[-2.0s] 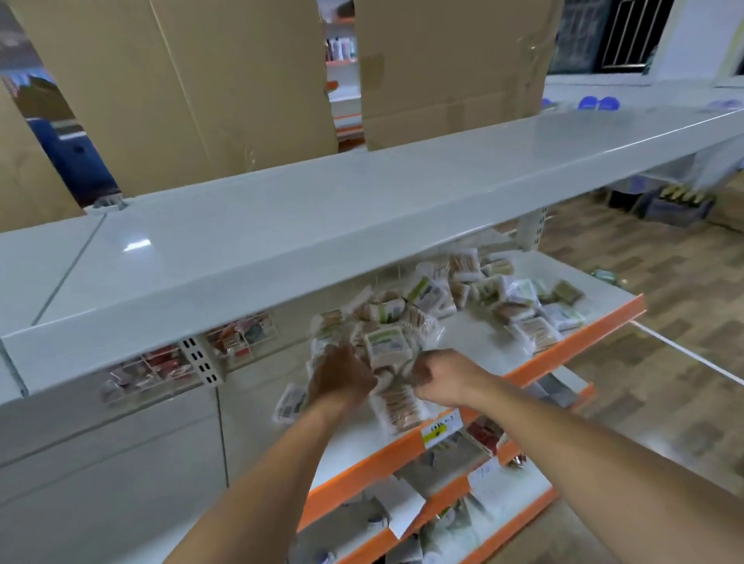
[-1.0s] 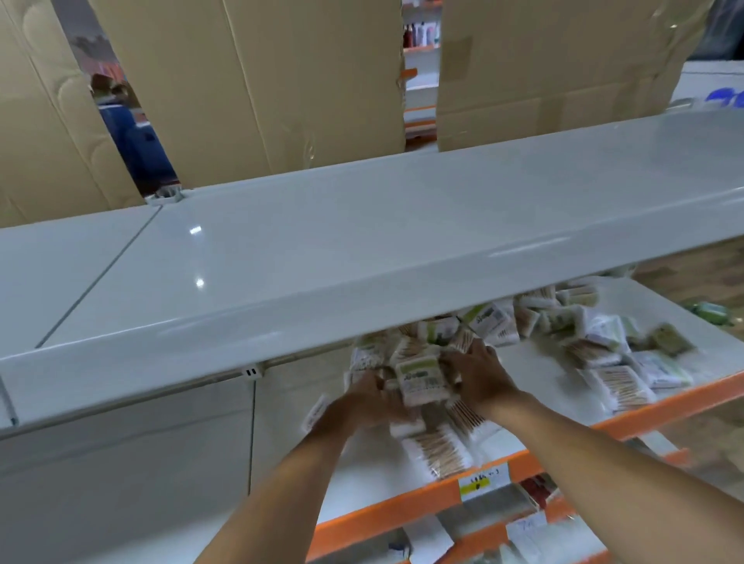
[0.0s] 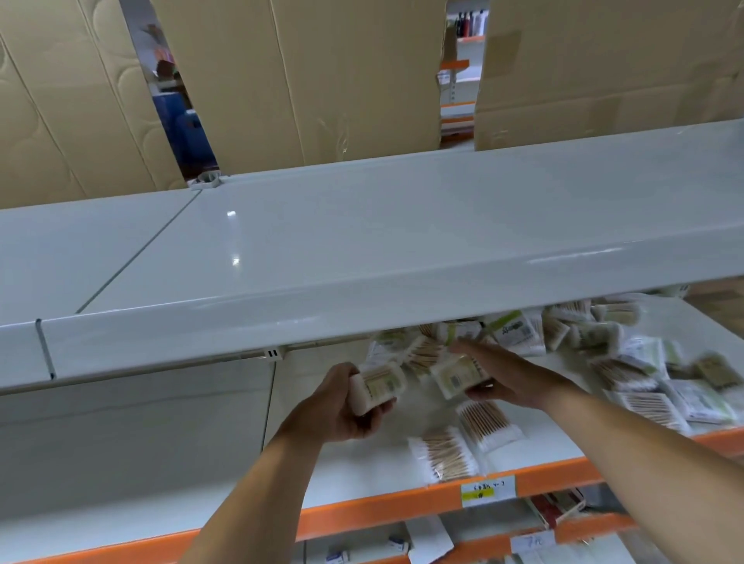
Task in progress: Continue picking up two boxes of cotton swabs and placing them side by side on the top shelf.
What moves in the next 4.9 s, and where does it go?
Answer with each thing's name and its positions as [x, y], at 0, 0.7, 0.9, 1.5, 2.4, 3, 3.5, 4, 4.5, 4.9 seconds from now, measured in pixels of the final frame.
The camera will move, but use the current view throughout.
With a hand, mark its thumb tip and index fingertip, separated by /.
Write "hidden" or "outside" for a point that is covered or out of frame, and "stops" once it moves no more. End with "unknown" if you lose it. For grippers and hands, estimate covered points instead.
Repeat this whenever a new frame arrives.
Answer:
clear cotton swab box with white lid: [377, 387] [389, 416] [393, 406] [375, 405] [232, 449] [21, 538] outside outside outside outside
clear cotton swab box with white lid: [458, 374] [446, 363] [436, 368] [422, 380] [291, 421] [98, 501] outside outside outside outside
left hand: [368, 378]/[385, 385] [404, 409]/[393, 407] [402, 396]/[393, 394] [376, 402]/[374, 409] [240, 442]/[228, 437] [22, 536]/outside outside outside outside outside
right hand: [452, 351]/[445, 357] [433, 360]/[433, 345] [424, 367]/[423, 357] [409, 381]/[409, 370] [272, 430]/[283, 412] [70, 518]/[92, 491] outside outside outside outside

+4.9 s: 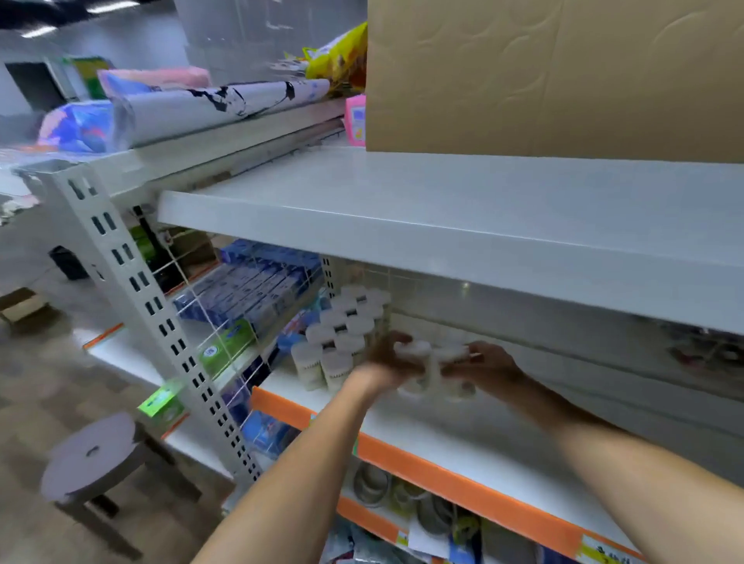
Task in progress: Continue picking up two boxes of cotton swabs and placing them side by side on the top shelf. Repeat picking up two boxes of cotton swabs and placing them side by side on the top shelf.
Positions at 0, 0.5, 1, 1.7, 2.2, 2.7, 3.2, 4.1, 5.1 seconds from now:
clear cotton swab box with white lid: [413, 366] [421, 342] [414, 310] [407, 310] [404, 310] [401, 311] [401, 311] hidden hidden
clear cotton swab box with white lid: [455, 371] [450, 355] [447, 327] [427, 318] [428, 318] [428, 318] [428, 318] hidden hidden
left hand: [423, 370]/[416, 350] [421, 353]/[418, 321] [416, 308]/[412, 289] [400, 313]/[404, 292] [418, 310]/[417, 291] [484, 362]/[489, 353] [628, 473]/[626, 450] outside outside
right hand: [445, 377]/[451, 370] [438, 360]/[449, 356] [435, 338]/[455, 318] [419, 326]/[439, 303] [436, 337]/[459, 316] [505, 404]/[518, 384] [671, 525]/[681, 498] outside unknown

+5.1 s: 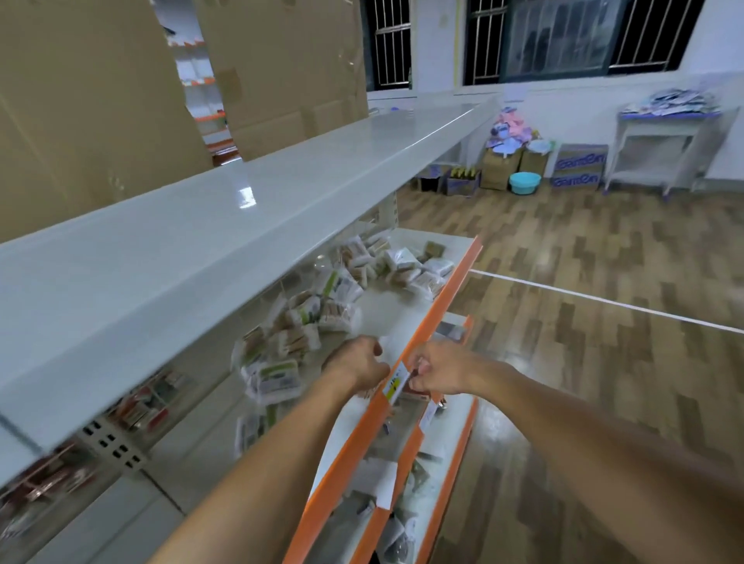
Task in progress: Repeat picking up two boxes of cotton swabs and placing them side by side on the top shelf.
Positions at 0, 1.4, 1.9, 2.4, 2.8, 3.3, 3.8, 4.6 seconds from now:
left hand: [384, 365]/[379, 350] [378, 278]/[365, 263] [364, 265]/[355, 258] [366, 267]/[352, 262] [345, 245]/[344, 254] [362, 241]/[362, 248] [364, 243]/[355, 245] [373, 253]/[361, 267]
right hand: [413, 381]/[409, 364] [400, 259]/[392, 250] [381, 254]/[382, 252] [376, 257]/[381, 261] [373, 262]/[378, 258] [373, 246]/[368, 239] [377, 248]/[369, 249] [378, 258]/[365, 255]

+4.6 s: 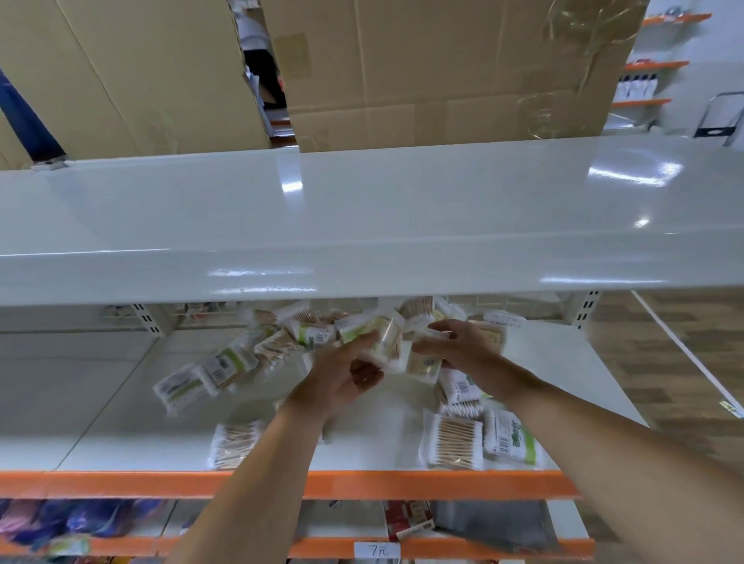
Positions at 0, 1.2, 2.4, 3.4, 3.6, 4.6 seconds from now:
clear cotton swab box with white lid: [382, 338] [259, 382] outside outside outside outside
clear cotton swab box with white lid: [424, 356] [325, 361] outside outside outside outside
left hand: [384, 339]/[382, 340] [279, 377]/[271, 366] outside outside outside outside
right hand: [414, 348]/[427, 329] [305, 371]/[316, 335] outside outside outside outside

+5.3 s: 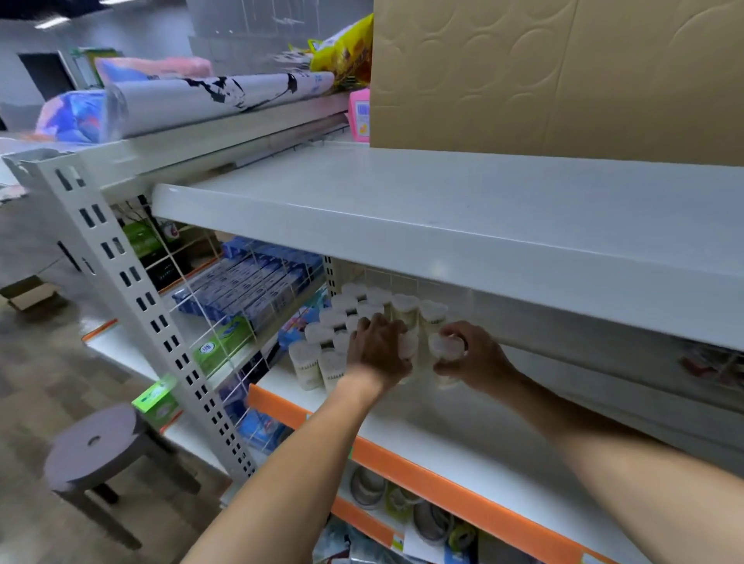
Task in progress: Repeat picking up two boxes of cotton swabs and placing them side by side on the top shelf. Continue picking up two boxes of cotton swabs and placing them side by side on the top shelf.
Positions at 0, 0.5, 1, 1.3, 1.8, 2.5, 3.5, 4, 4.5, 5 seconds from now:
clear cotton swab box with white lid: [407, 351] [393, 321] [393, 318] [393, 315] [392, 317] [392, 317] hidden hidden hidden hidden
clear cotton swab box with white lid: [446, 357] [427, 341] [422, 336] [421, 330] [422, 332] [422, 332] hidden hidden hidden hidden
left hand: [411, 358]/[406, 327] [397, 329]/[396, 303] [395, 329]/[399, 304] [394, 328]/[401, 300] [405, 333]/[403, 306] [509, 398]/[510, 385] outside outside outside unknown
right hand: [435, 370]/[441, 336] [420, 354]/[427, 319] [419, 346]/[441, 310] [419, 343]/[440, 316] [420, 350]/[452, 317] [543, 444]/[560, 426] outside outside outside unknown

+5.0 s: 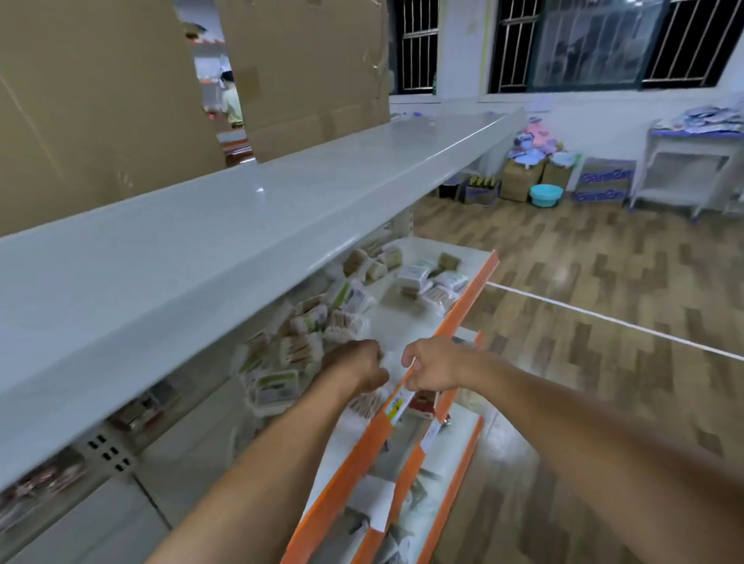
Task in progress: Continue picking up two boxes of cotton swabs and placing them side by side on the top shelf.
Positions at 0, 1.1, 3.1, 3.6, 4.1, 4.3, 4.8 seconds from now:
clear cotton swab box with white lid: [449, 263] [449, 263] [435, 239] [430, 242] [421, 247] [415, 243] [408, 251]
left hand: [385, 372]/[377, 361] [425, 278]/[415, 274] unknown
right hand: [405, 384]/[403, 363] [451, 278]/[440, 272] [432, 228]/[438, 233] [425, 234]/[433, 240] [417, 238]/[420, 246] [412, 235]/[412, 242] [406, 246]/[407, 252]

